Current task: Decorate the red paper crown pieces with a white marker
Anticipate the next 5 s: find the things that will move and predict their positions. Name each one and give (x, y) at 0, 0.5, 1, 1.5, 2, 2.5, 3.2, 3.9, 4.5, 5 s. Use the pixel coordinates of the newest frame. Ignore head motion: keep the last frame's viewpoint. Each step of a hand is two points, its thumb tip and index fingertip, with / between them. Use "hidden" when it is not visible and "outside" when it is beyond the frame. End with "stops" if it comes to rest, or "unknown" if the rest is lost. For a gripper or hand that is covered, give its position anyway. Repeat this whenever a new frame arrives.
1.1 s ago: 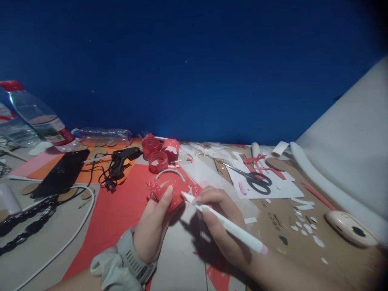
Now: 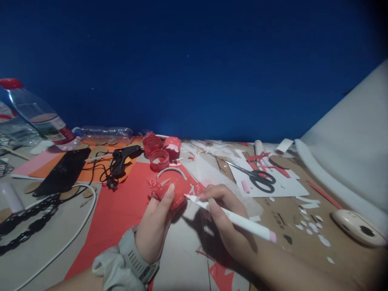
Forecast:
white marker with pink end: (230, 217) (234, 212) (232, 200) (233, 214) (234, 230) (232, 226) (235, 215) (234, 220) (239, 237) (237, 234)
left hand: (173, 184)/(183, 192) (172, 184)/(179, 181) (174, 183)/(182, 179) (171, 183)/(179, 178) (173, 184)/(181, 182) (173, 184)/(181, 181) (171, 183)/(180, 180) (173, 184)/(188, 181) (173, 186)/(177, 180) (172, 184)/(178, 179)
right hand: (207, 201)/(199, 202) (212, 194)/(206, 199) (216, 183)/(209, 184) (214, 195)/(205, 185) (208, 212)/(199, 211) (206, 208)/(199, 208) (211, 195)/(203, 201) (215, 201)/(205, 194) (210, 216)/(198, 220) (209, 216)/(196, 219)

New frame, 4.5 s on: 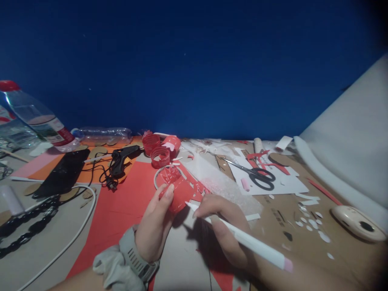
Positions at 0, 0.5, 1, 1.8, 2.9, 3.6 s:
white marker with pink end: (238, 234) (236, 232) (239, 226) (231, 216) (237, 241) (239, 232)
left hand: (172, 185)/(177, 179) (171, 184)/(178, 179) (169, 184)/(175, 180) (171, 185)/(181, 180) (172, 184)/(182, 186) (171, 182)/(183, 181)
right hand: (209, 215)/(197, 218) (208, 215)/(195, 217) (212, 205)/(200, 210) (210, 194)/(204, 186) (204, 218)/(196, 226) (208, 209)/(199, 215)

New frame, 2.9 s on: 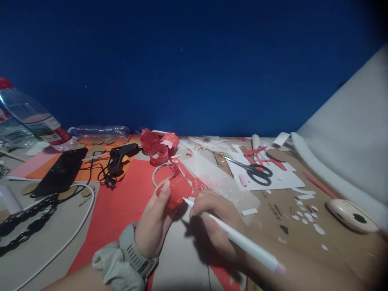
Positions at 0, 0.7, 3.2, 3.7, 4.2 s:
red paper crown with white patterns: (178, 190) (177, 190) (189, 202) (181, 196) (185, 196)
white marker with pink end: (233, 234) (236, 226) hidden (249, 233) (243, 230)
left hand: (170, 181)/(180, 183) (169, 179)/(181, 178) (181, 188)/(202, 189) (173, 183)/(193, 188) (175, 183)/(199, 185)
right hand: (202, 213)/(193, 221) (206, 205)/(197, 211) unknown

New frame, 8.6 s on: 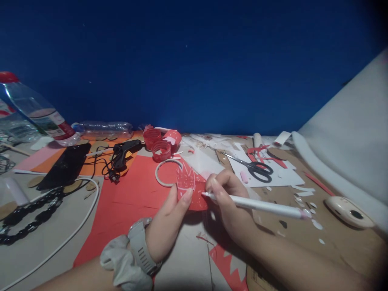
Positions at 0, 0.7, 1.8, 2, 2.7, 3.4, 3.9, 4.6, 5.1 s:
red paper crown with white patterns: (193, 192) (192, 191) hidden hidden (191, 191) (184, 187) (196, 187) (194, 200) (195, 199)
white marker with pink end: (256, 205) (252, 199) (251, 200) (250, 200) (263, 220) (250, 193) (249, 193) (255, 200) (252, 195)
right hand: (212, 180)/(217, 195) (209, 179)/(215, 196) (205, 185)/(215, 202) (206, 184)/(213, 202) (233, 198)/(217, 207) (230, 172)/(213, 184) (235, 169)/(214, 183) (212, 179)/(219, 194) (209, 178)/(217, 194)

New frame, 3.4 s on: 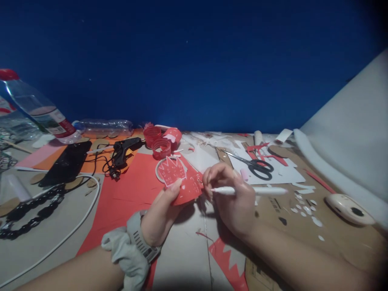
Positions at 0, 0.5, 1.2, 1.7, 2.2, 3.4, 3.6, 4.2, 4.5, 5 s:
red paper crown with white patterns: (184, 185) (196, 185) (194, 197) (194, 197) (194, 196) (191, 193) (191, 193) (190, 197) (192, 192) (190, 199)
white marker with pink end: (250, 191) (248, 190) (254, 197) (252, 193) (250, 191) (248, 191) (250, 193) (259, 212) (258, 205) (271, 238)
left hand: (182, 178)/(197, 181) (185, 181)/(196, 175) (194, 189)/(200, 181) (195, 189)/(203, 181) (192, 188)/(201, 180) (188, 182)/(202, 184) (190, 182)/(200, 181) (186, 183)/(201, 183) (183, 176)/(200, 175) (187, 186)/(200, 184)
right hand: (230, 169)/(213, 182) (235, 167)/(214, 181) (212, 177)/(219, 192) (209, 176)/(217, 192) (207, 177)/(215, 194) (207, 179)/(216, 197) (211, 177)/(216, 194) (236, 191)/(216, 203) (230, 180)/(216, 194) (240, 213)/(216, 218)

